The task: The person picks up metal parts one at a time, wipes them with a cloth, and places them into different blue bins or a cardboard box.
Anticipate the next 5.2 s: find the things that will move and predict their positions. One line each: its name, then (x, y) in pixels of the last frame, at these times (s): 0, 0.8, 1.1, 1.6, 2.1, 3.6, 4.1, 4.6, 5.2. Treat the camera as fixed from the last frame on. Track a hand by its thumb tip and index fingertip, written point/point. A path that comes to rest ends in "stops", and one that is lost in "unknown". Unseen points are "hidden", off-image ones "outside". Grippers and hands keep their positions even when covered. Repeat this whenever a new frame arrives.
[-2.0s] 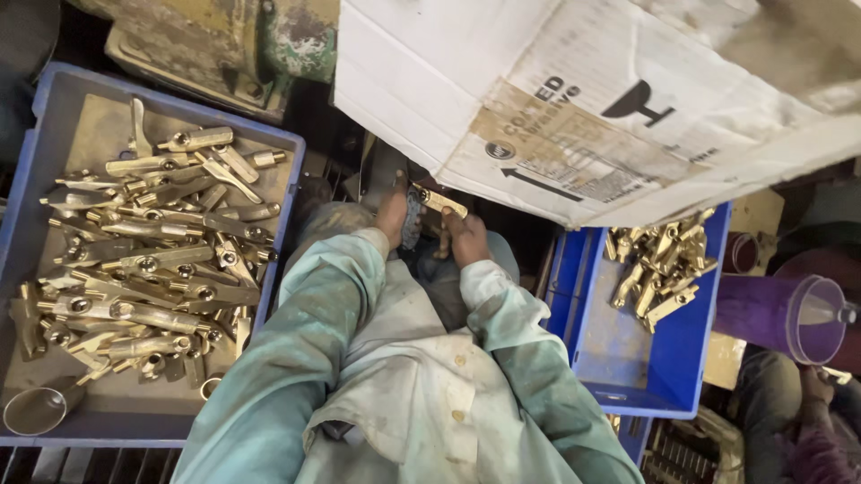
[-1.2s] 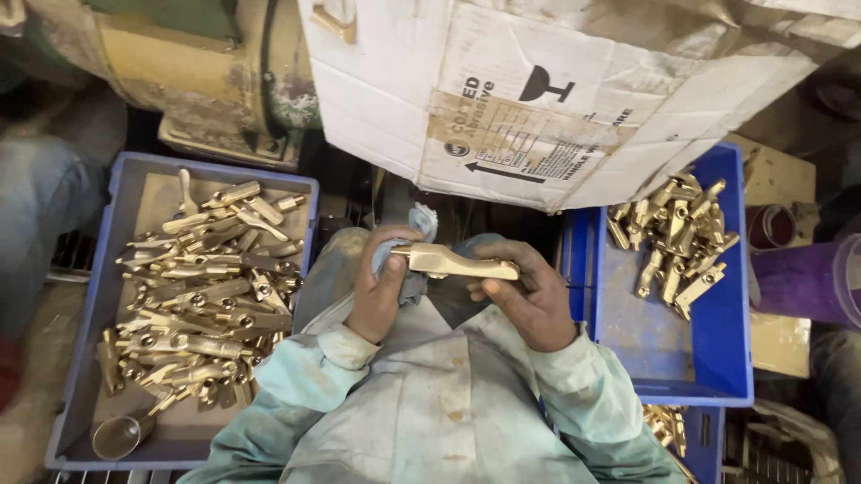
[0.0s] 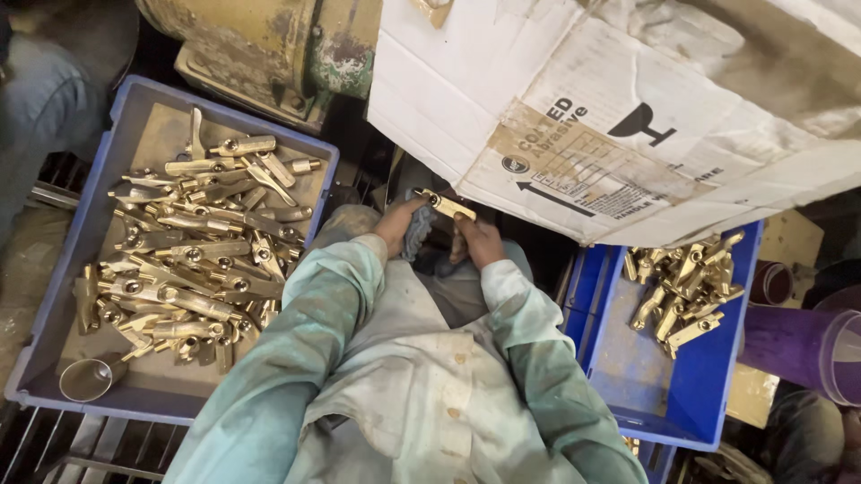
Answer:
blue-grey cloth: (418, 226) (438, 240) (441, 258) (293, 246) (349, 254) (300, 202) (264, 245) (372, 226) (380, 222)
brass lever handle: (447, 206) (481, 234) (483, 276) (329, 223) (402, 251) (343, 196) hidden hidden hidden
left hand: (424, 197)/(432, 205) (445, 219)/(451, 216) (451, 238)/(458, 241) (286, 214)/(288, 206) (352, 228)/(359, 224) (328, 199)/(313, 182) (228, 219)/(250, 214) (390, 242)/(379, 217) (389, 229)/(374, 213)
right hand: (458, 216)/(456, 232) (507, 251)/(499, 279) (536, 281)/(518, 340) (516, 283)/(497, 297) (473, 294)/(465, 282) (493, 258)/(485, 256) (545, 294)/(538, 292) (643, 312)/(641, 311) (640, 293)/(628, 295)

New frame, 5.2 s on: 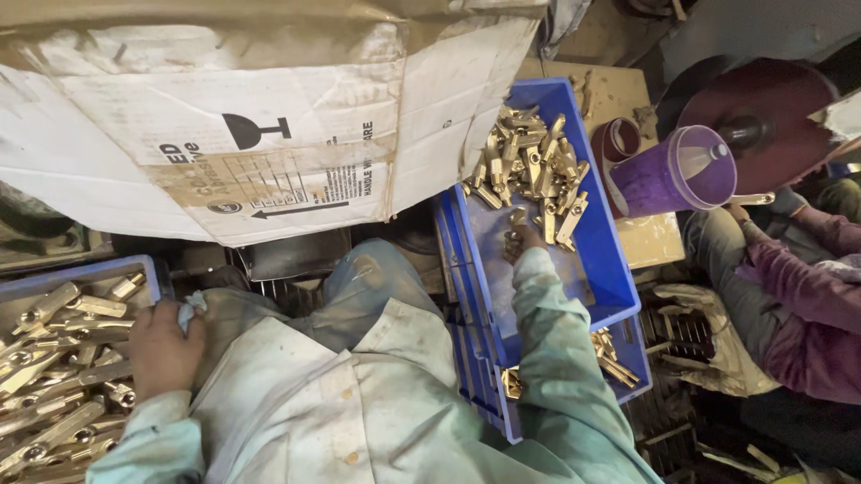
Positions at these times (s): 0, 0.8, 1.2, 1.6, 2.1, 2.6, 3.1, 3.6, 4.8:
blue-grey cloth: (188, 311) (262, 294) (225, 314) (257, 286) (275, 267) (259, 268) (255, 269) (271, 262) (198, 318)
brass lever handle: (517, 223) (360, 284) (288, 303) (289, 269) (296, 246) (280, 248) (272, 248) (289, 244) (275, 317)
left hand: (201, 312)/(178, 305) (255, 297)/(269, 273) (218, 296)/(241, 287) (243, 255)/(269, 262) (251, 241)/(272, 247) (239, 248)/(257, 252) (231, 253)/(248, 250) (250, 239)/(266, 244) (191, 316)/(211, 292)
right hand: (514, 219)/(507, 224) (365, 318)/(371, 301) (307, 328)/(321, 324) (303, 283)/(311, 295) (306, 250)/(312, 266) (287, 252)/(295, 265) (280, 251)/(284, 257) (295, 248)/(297, 255) (313, 291)/(316, 336)

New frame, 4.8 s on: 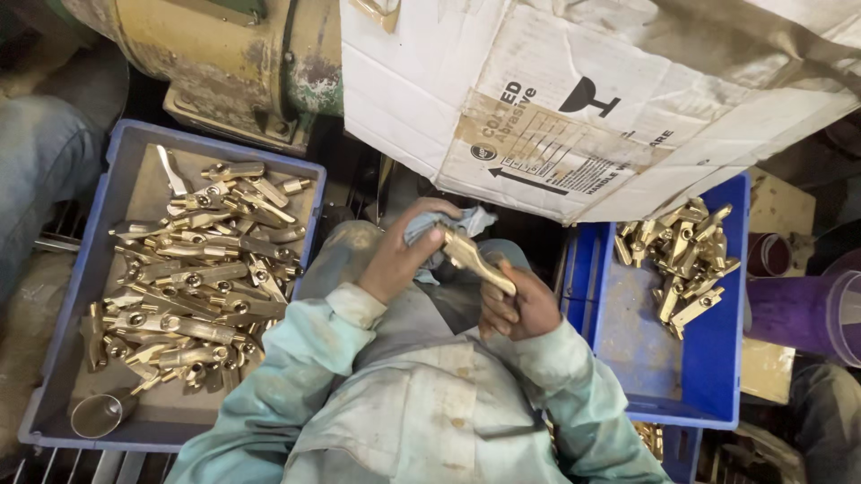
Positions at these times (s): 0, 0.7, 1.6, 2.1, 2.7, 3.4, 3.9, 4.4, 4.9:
blue-grey cloth: (437, 234) (417, 225) (398, 223) (399, 225) (419, 227) (416, 234) (433, 270) (226, 218) (231, 241)
brass lever handle: (475, 262) (446, 215) (422, 210) (422, 208) (443, 213) (465, 227) (488, 275) hidden hidden
left hand: (441, 229)/(451, 218) (410, 195)/(424, 204) (390, 196)/(400, 202) (389, 197)/(400, 204) (409, 195)/(422, 203) (410, 216)/(423, 213) (435, 277)/(438, 250) (235, 231)/(240, 213) (258, 233)/(252, 223)
right hand: (511, 255)/(496, 294) (452, 224)/(450, 236) (430, 216)/(429, 226) (428, 213)/(430, 225) (448, 218)/(447, 231) (484, 248)/(480, 243) (509, 293)/(500, 266) (579, 288)/(575, 281) (666, 292)/(681, 306)

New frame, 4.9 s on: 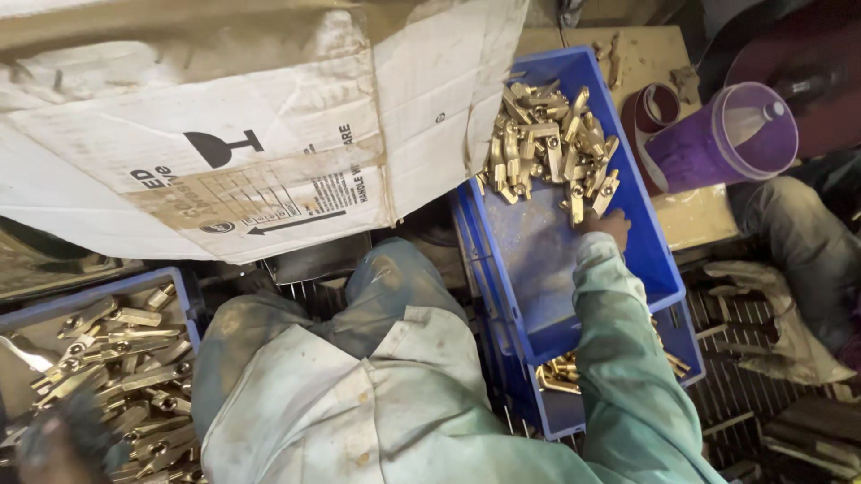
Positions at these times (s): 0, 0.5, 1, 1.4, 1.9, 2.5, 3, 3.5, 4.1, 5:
blue-grey cloth: (74, 428) (229, 321) (231, 319) (241, 340) (275, 295) (293, 279) (283, 279) (280, 281) (291, 276) (267, 309)
brass lever handle: (605, 195) (588, 209) (445, 264) (300, 346) (303, 286) (308, 258) (295, 261) (291, 261) (303, 258) (299, 286)
left hand: (99, 402)/(98, 390) (247, 322)/(236, 305) (246, 322)/(231, 299) (247, 331)/(269, 312) (257, 267)/(285, 274) (267, 253)/(291, 260) (264, 259)/(281, 265) (261, 262)/(279, 265) (271, 256)/(288, 260) (247, 286)/(274, 284)
right hand: (586, 209)/(608, 215) (594, 212)/(579, 211) (445, 289)/(443, 289) (321, 358)/(327, 340) (321, 301)/(331, 308) (319, 264)/(328, 276) (306, 263)/(314, 276) (301, 264)/(309, 273) (316, 264)/(320, 271) (321, 300)/(324, 296)

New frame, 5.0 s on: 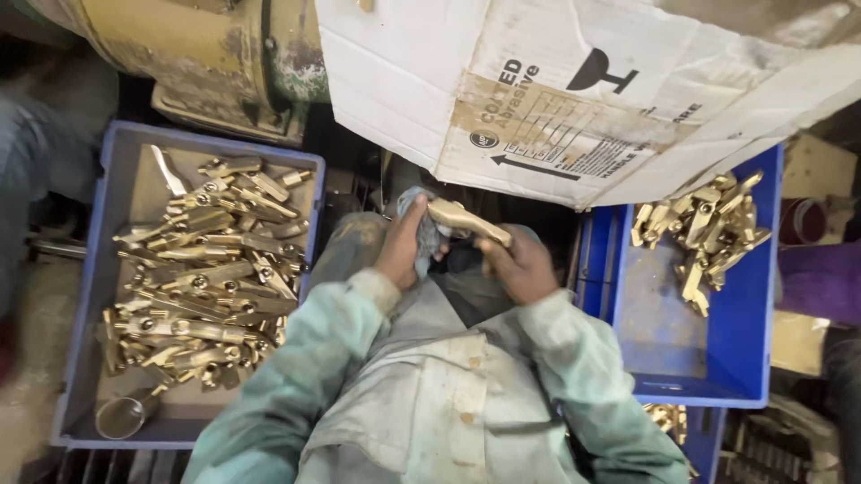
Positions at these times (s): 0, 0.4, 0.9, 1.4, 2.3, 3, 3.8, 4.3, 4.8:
blue-grey cloth: (422, 229) (415, 253) (415, 220) (412, 208) (434, 229) (428, 220) (413, 213) (409, 213) (422, 211)
brass lever handle: (468, 222) (478, 263) (453, 212) (437, 195) (484, 250) (459, 211) (437, 200) (433, 199) (447, 200)
left hand: (419, 201)/(436, 210) (415, 239)/(437, 222) (414, 188)/(427, 197) (402, 180)/(415, 191) (445, 222)/(454, 213) (420, 184)/(436, 200) (402, 183)/(417, 197) (398, 187)/(413, 194) (412, 182)/(424, 194)
right hand: (482, 243)/(481, 241) (504, 292)/(505, 258) (472, 224)/(468, 235) (449, 198)/(452, 213) (517, 251)/(496, 266) (462, 223)/(462, 228) (444, 211)/(445, 220) (439, 206)/(441, 215) (450, 208)/(452, 218)

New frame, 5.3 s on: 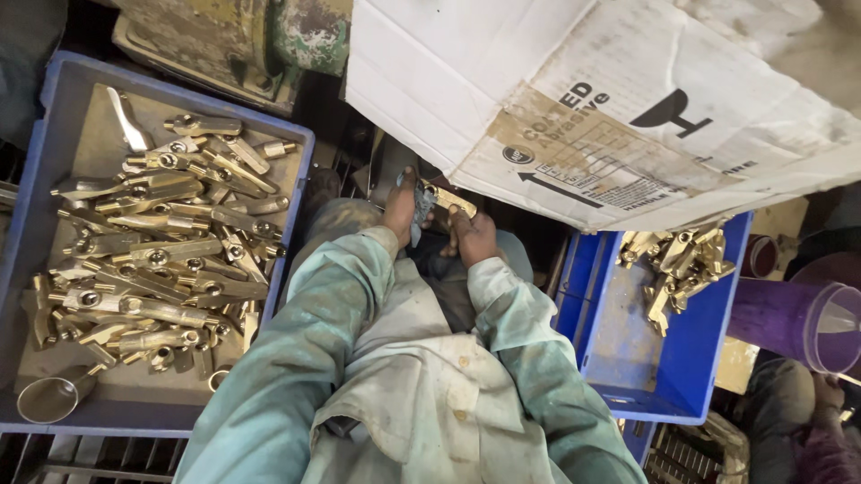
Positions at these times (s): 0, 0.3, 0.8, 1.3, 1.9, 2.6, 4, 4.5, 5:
blue-grey cloth: (421, 206) (422, 208) (433, 286) (357, 261) (149, 225) (357, 218) (448, 247) (424, 218) (424, 212)
brass lever handle: (451, 200) (454, 202) (506, 276) (420, 258) hidden hidden hidden hidden hidden
brass lever handle: (658, 302) (658, 302) (658, 302) (658, 302) (658, 302) (665, 286) (489, 266) (459, 208) (451, 200)
left hand: (408, 168)/(427, 188) (408, 167)/(432, 190) (442, 269)/(451, 247) (363, 246)/(371, 233) (128, 209)/(135, 202) (369, 229)/(366, 197) (459, 224)/(472, 230) (417, 170)/(440, 200) (414, 169)/(436, 195)
right hand: (454, 209)/(449, 224) (455, 210)/(454, 223) (530, 297)/(525, 274) (488, 296)/(490, 264) (570, 287)/(562, 281) (655, 290)/(668, 298) (487, 295)/(495, 292) (470, 226)/(466, 237) (460, 211)/(454, 224)

